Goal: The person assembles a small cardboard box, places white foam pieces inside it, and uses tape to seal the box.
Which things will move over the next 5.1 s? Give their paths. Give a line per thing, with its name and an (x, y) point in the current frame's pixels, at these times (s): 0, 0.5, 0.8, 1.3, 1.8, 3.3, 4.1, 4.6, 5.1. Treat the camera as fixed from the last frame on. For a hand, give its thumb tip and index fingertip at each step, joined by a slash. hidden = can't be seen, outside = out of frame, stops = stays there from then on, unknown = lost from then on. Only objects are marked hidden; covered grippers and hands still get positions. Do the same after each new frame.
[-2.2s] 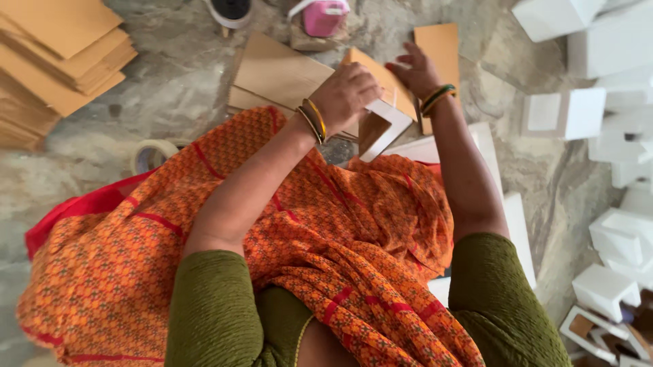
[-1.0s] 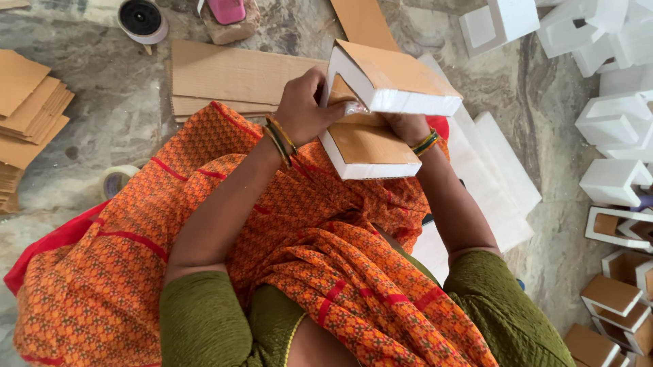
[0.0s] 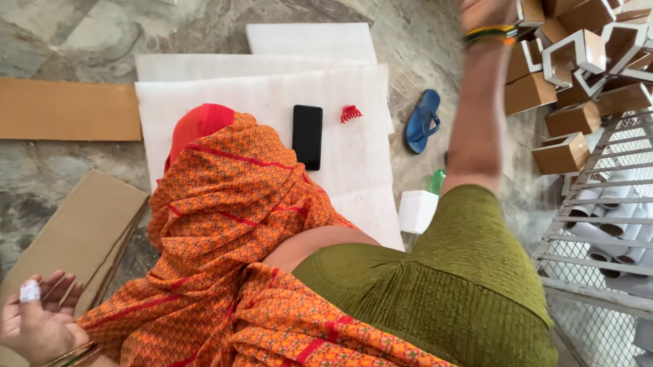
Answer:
black plastic tape dispenser hub: hidden hidden hidden outside outside outside outside outside (54, 217)
empty white tape core: hidden hidden hidden outside outside (37, 223) (34, 226) hidden hidden
left hand: (34, 287)/(39, 285) (27, 188)/(34, 188) outside outside outside (21, 222)/outside outside outside outside
right hand: (382, 15)/(379, 5) (247, 86)/(238, 74) outside/(3, 179) outside outside (89, 210)/(72, 197) (74, 209)/(46, 196) (186, 6)/(166, 12) (54, 213)/(22, 207)

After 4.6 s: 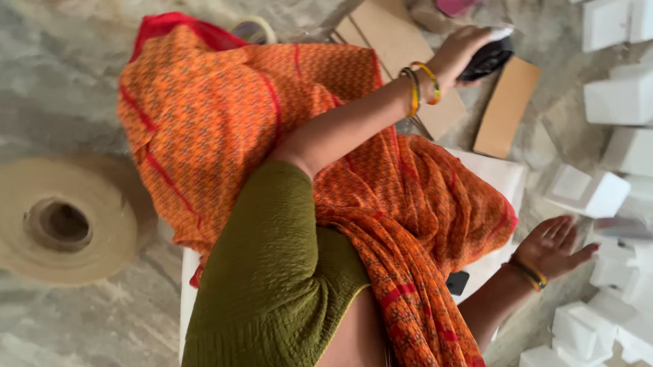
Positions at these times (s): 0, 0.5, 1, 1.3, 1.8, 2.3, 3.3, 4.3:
black plastic tape dispenser hub: (487, 58) (475, 128) (453, 115) (461, 122) (525, 94) (544, 118) (534, 189) (483, 75)
roll of clear tape: (251, 32) (251, 32) (328, 41) (379, 47) (477, 59) (528, 106) (539, 204) (469, 75)
left hand: (490, 28)/(491, 36) (514, 103)/(496, 97) unknown
right hand: (594, 244)/(579, 222) (484, 132)/(497, 118) (469, 117)/(466, 114) (492, 120)/(468, 101) (517, 109)/(544, 86) (526, 131)/(571, 99) (606, 186)/(636, 117) (494, 88)/(505, 66)

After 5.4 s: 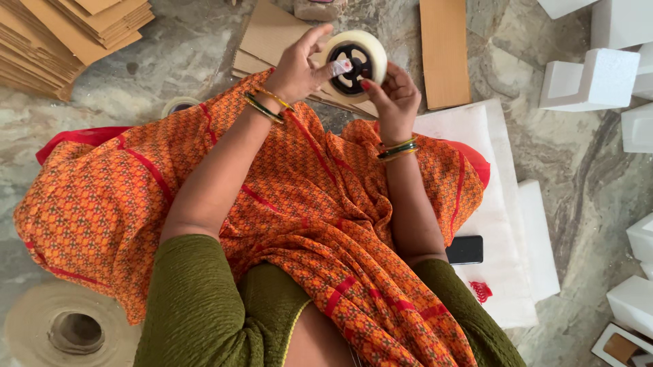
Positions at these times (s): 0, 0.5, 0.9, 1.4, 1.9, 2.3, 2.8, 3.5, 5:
black plastic tape dispenser hub: (350, 68) (338, 74) (345, 81) (321, 95) (304, 105) (300, 108) (299, 111) (299, 112) (299, 101)
roll of clear tape: (353, 66) (342, 68) (350, 73) (322, 93) (305, 104) (301, 108) (300, 110) (299, 111) (299, 101)
left hand: (338, 70)/(332, 32) (319, 42)/(342, 42) (317, 33)/(332, 42) (329, 43)/(309, 74) (328, 63)/(304, 79) (328, 70)/(303, 76) (325, 74)/(308, 73) (324, 74)/(310, 69) (326, 63)/(297, 75)
right hand: (367, 80)/(374, 64) (336, 98)/(370, 51) (353, 91)/(361, 65) (355, 92)/(353, 74) (335, 104)/(335, 101) (327, 109)/(329, 108) (324, 109)/(326, 108) (322, 108)/(322, 108) (322, 100)/(329, 98)

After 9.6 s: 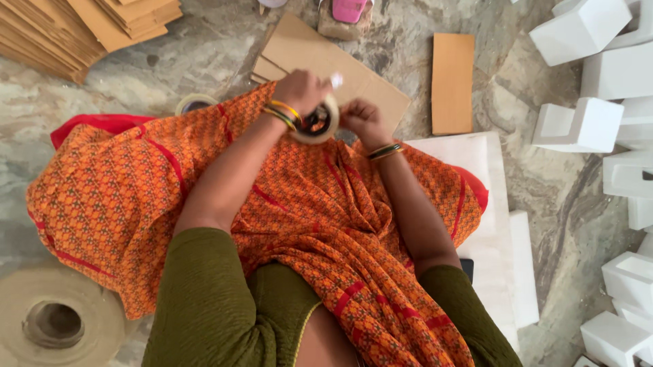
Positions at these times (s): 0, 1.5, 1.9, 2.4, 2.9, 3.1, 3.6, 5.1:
black plastic tape dispenser hub: (315, 119) (353, 121) (354, 120) (345, 84) (302, 119) (299, 121) (304, 127) (308, 131)
roll of clear tape: (315, 118) (360, 114) (363, 112) (339, 79) (305, 117) (300, 121) (305, 126) (309, 131)
left hand: (335, 80)/(315, 97) (347, 118)/(348, 97) (349, 115)/(341, 106) (358, 103)/(352, 80) (324, 86)/(310, 97) (312, 79)/(301, 98) (323, 86)/(310, 97) (327, 93)/(311, 103)
right hand: (339, 119)/(338, 113) (366, 123)/(359, 105) (364, 123)/(357, 108) (348, 126)/(347, 101) (318, 126)/(321, 109) (331, 123)/(327, 111) (328, 123)/(328, 119) (328, 126)/(329, 125)

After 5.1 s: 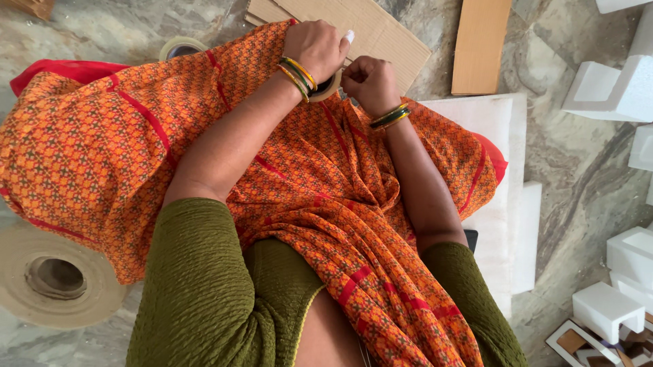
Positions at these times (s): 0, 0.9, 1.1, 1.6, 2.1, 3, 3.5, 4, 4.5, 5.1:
black plastic tape dispenser hub: (320, 83) (318, 83) (319, 83) (320, 85) (320, 87) (325, 89) (393, 31) (376, 46) (351, 68) (355, 42)
roll of clear tape: (321, 83) (319, 83) (320, 83) (321, 85) (321, 87) (327, 89) (390, 29) (371, 54) (353, 61) (361, 29)
left hand: (347, 37)/(326, 48) (343, 34)/(325, 47) (344, 36)/(324, 51) (346, 39)/(324, 51) (345, 39)/(325, 53) (354, 34)/(335, 49) (355, 1)/(363, 6) (363, 56)/(386, 10) (340, 69)/(345, 48) (360, 34)/outside
right hand: (345, 79)/(345, 77) (347, 74)/(345, 67) (345, 75)/(340, 64) (346, 77)/(341, 69) (343, 80)/(339, 70) (341, 78)/(343, 49) (406, 38)/(408, 20) (399, 36)/(378, 40) (371, 61)/(354, 49) (420, 49)/(381, 23)

